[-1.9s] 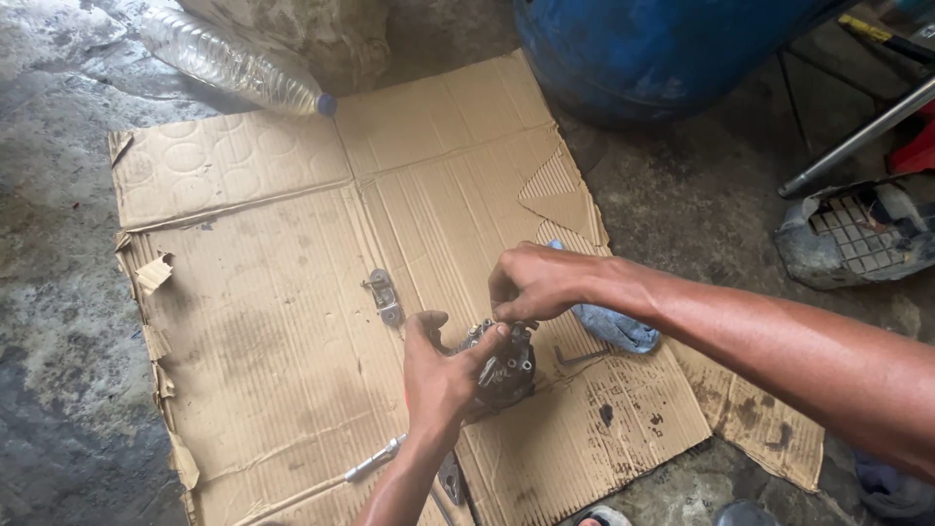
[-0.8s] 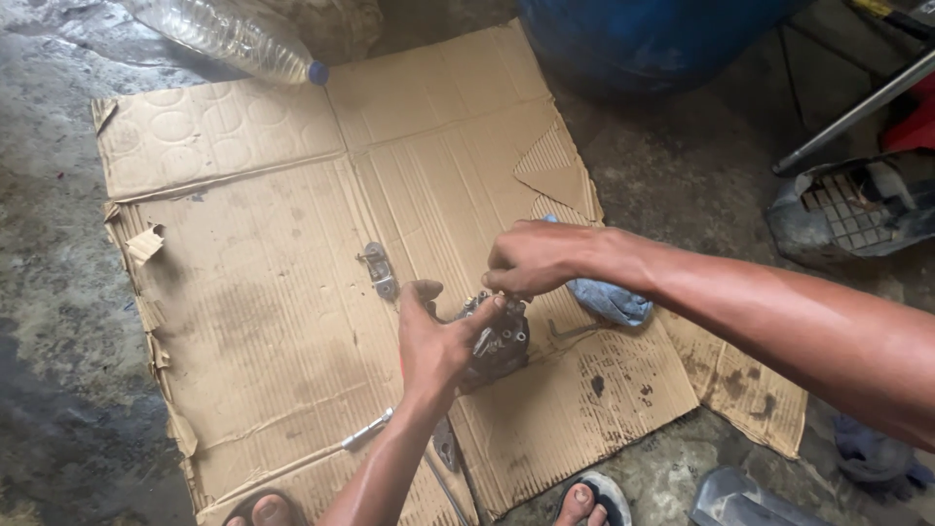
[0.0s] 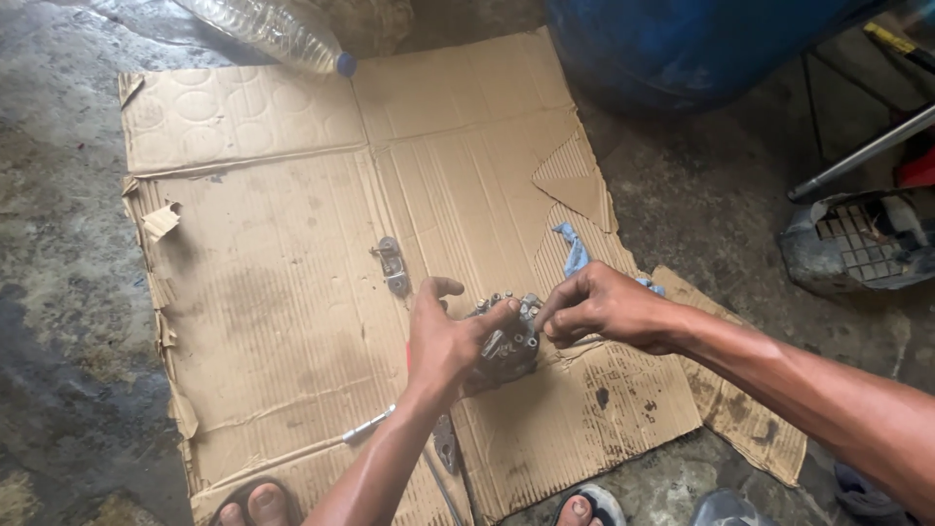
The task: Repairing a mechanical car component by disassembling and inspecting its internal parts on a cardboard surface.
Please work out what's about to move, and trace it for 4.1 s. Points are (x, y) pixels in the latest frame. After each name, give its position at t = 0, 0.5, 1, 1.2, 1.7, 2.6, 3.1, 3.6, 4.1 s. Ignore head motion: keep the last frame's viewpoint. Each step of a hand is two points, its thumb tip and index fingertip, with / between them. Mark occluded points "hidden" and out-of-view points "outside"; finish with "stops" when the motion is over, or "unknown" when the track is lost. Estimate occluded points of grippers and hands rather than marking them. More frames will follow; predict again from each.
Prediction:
left hand: (513, 304)/(455, 290) (512, 303)/(458, 293) (512, 309)/(457, 296) (511, 307)/(457, 295) (510, 308)/(456, 297) (509, 306)/(456, 299) (508, 307)/(454, 301) (508, 307)/(454, 300) (507, 311)/(452, 309)
right hand: (554, 325)/(540, 327) (546, 336)/(533, 316) (537, 354)/(539, 331) (546, 348)/(534, 338) (535, 360)/(542, 335) (541, 341)/(550, 327) (541, 345)/(545, 329) (540, 338)/(541, 322) (536, 346)/(532, 333)

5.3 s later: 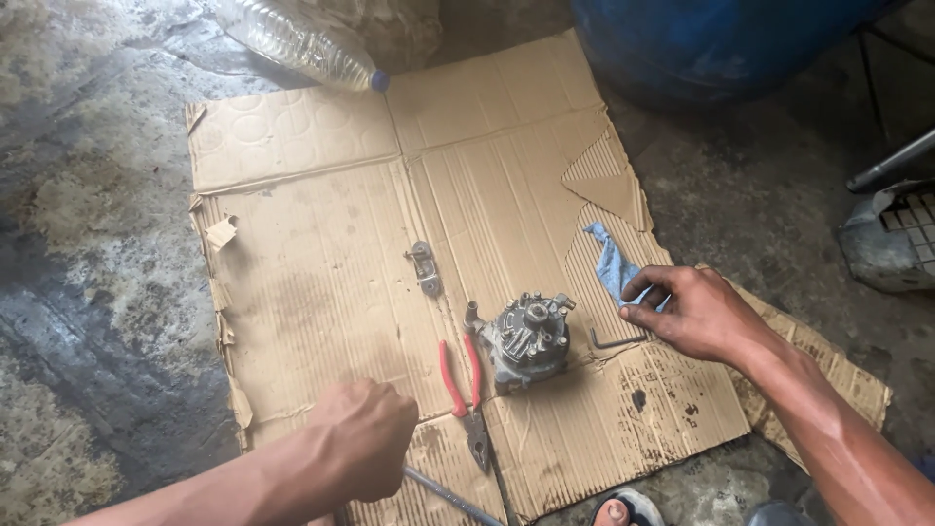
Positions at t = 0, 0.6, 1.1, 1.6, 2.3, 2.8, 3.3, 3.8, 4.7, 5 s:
dark metal pump component: (526, 340) (526, 340) (523, 349) (520, 349) (515, 351) stops
silver socket bit driver: hidden (601, 277) (549, 307) (544, 311) (537, 318) (538, 322) (541, 323) (539, 323) (529, 319) (527, 312)
left hand: (373, 449)/(367, 452) (580, 302)/(567, 286) (535, 309)/(473, 281) (533, 314)/(451, 302) (531, 314)/(460, 305) (531, 316)/(463, 307) (531, 318)/(460, 310) (532, 318)/(458, 310) (529, 317)/(482, 314) (528, 319)/(491, 311)
right hand: (623, 313)/(631, 296) (596, 280)/(605, 234) (560, 326)/(569, 315) (554, 332)/(558, 316) (550, 334)/(552, 321) (549, 337)/(554, 325) (541, 337)/(554, 324) (545, 337)/(559, 325) (545, 334)/(548, 323) (538, 328)/(546, 315)

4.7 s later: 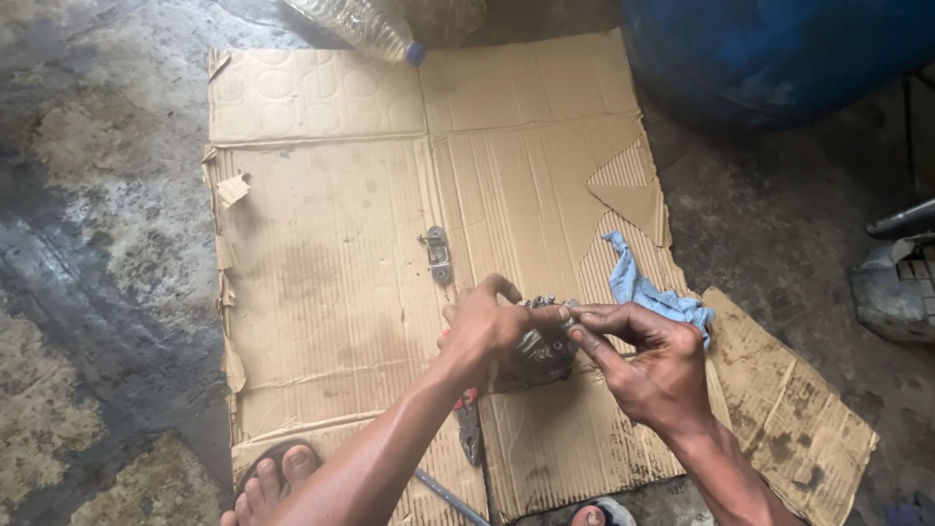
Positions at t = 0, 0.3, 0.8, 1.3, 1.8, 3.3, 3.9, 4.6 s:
silver socket bit driver: (571, 316) (569, 308) (569, 311) (530, 280) (523, 275) (521, 283) stops
right hand: (577, 332)/(582, 321) (571, 325)/(580, 313) (587, 327)/(590, 316) (531, 275)/(536, 263) (520, 270)/(524, 260) stops

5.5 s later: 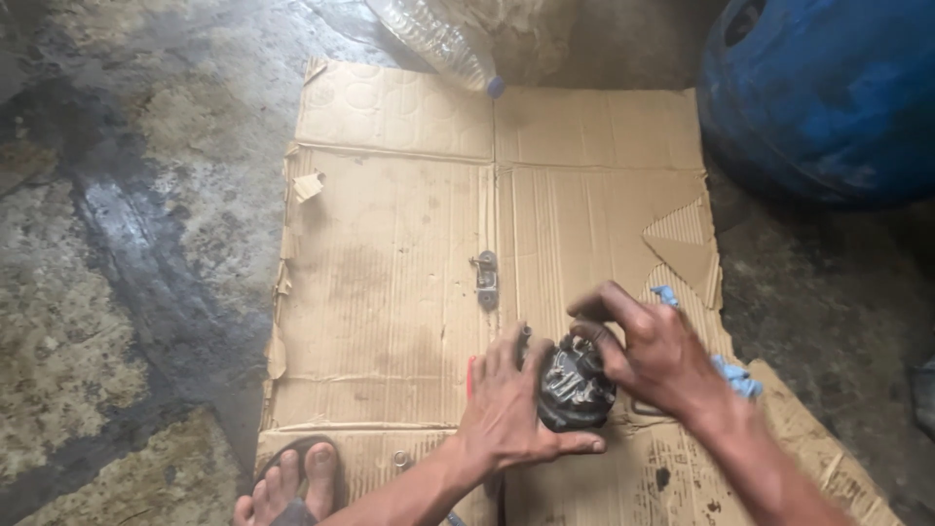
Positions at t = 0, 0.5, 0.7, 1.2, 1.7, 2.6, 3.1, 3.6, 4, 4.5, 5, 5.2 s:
silver socket bit driver: (565, 338) (571, 340) (568, 332) (562, 330) (566, 331) (622, 306) (600, 325) stops
left hand: (584, 436)/(535, 340) (557, 447)/(538, 345) (554, 444)/(535, 343) (554, 439)/(533, 341) stops
right hand: (576, 325)/(571, 299) (567, 329)/(613, 325) (589, 306)/(582, 305) (560, 309)/(602, 325) (589, 321)/(589, 306) (672, 292)/(631, 286) (645, 313)/(606, 308) (605, 305)/(602, 297) (602, 307)/(591, 287) (601, 304)/(609, 301) (597, 314)/(618, 310) (594, 313)/(607, 312)

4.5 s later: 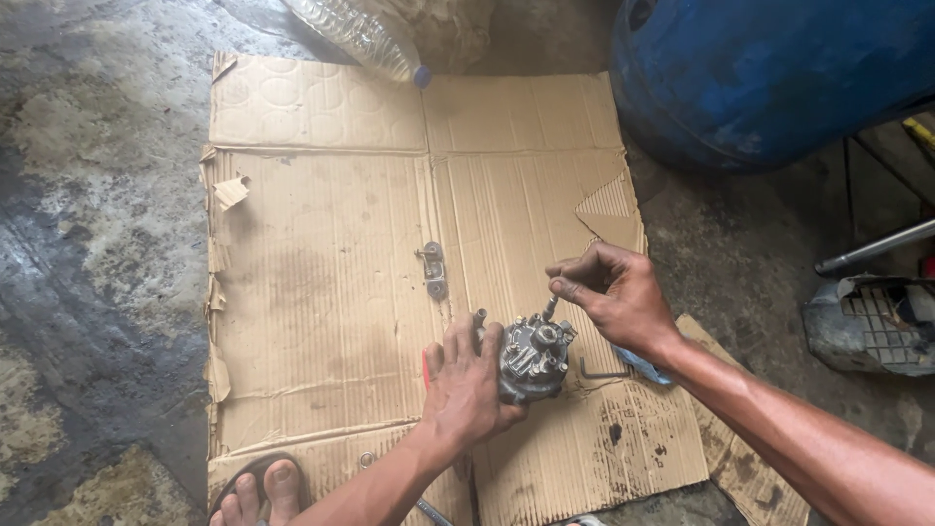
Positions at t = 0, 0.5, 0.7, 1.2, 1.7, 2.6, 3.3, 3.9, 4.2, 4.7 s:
silver socket bit driver: (554, 300) (557, 303) (554, 304) (556, 302) (562, 282) stops
left hand: (522, 417)/(494, 325) (522, 417)/(496, 327) (522, 416)/(496, 326) (529, 417)/(493, 320) (566, 292)/(555, 281) (565, 300)/(557, 291) (565, 304)/(563, 292) (562, 308)/(562, 292) (560, 303)/(565, 286) (559, 307)/(561, 295)
right hand: (556, 286)/(564, 282) (554, 295)/(572, 289) (551, 295)/(563, 292) (551, 288)/(563, 281) (567, 275)/(562, 258) (566, 271)/(593, 275) (562, 279)/(593, 275) (564, 266)/(598, 276) (569, 273)/(579, 265) (564, 268)/(596, 281)

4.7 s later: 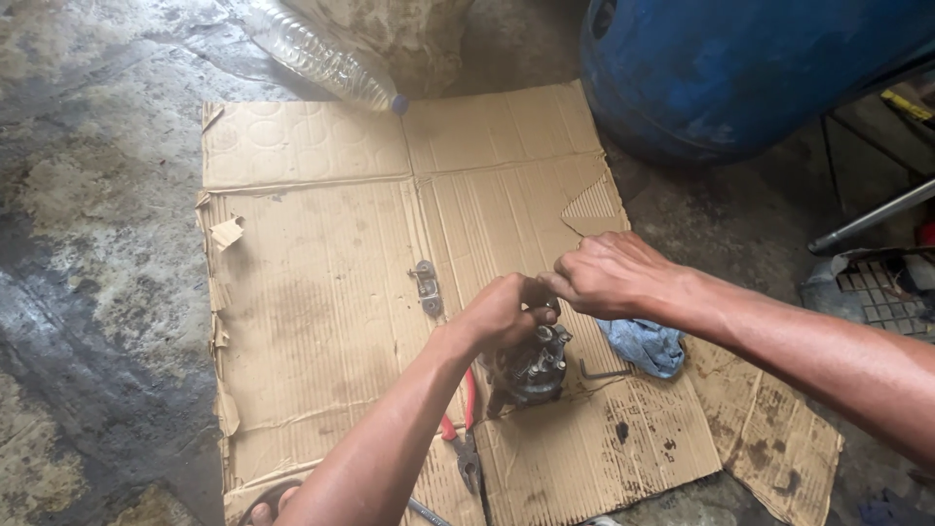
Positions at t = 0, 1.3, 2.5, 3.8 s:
right hand: (548, 278)/(581, 288) (564, 294)/(573, 285) (563, 283)/(577, 285) (552, 293)/(578, 286)

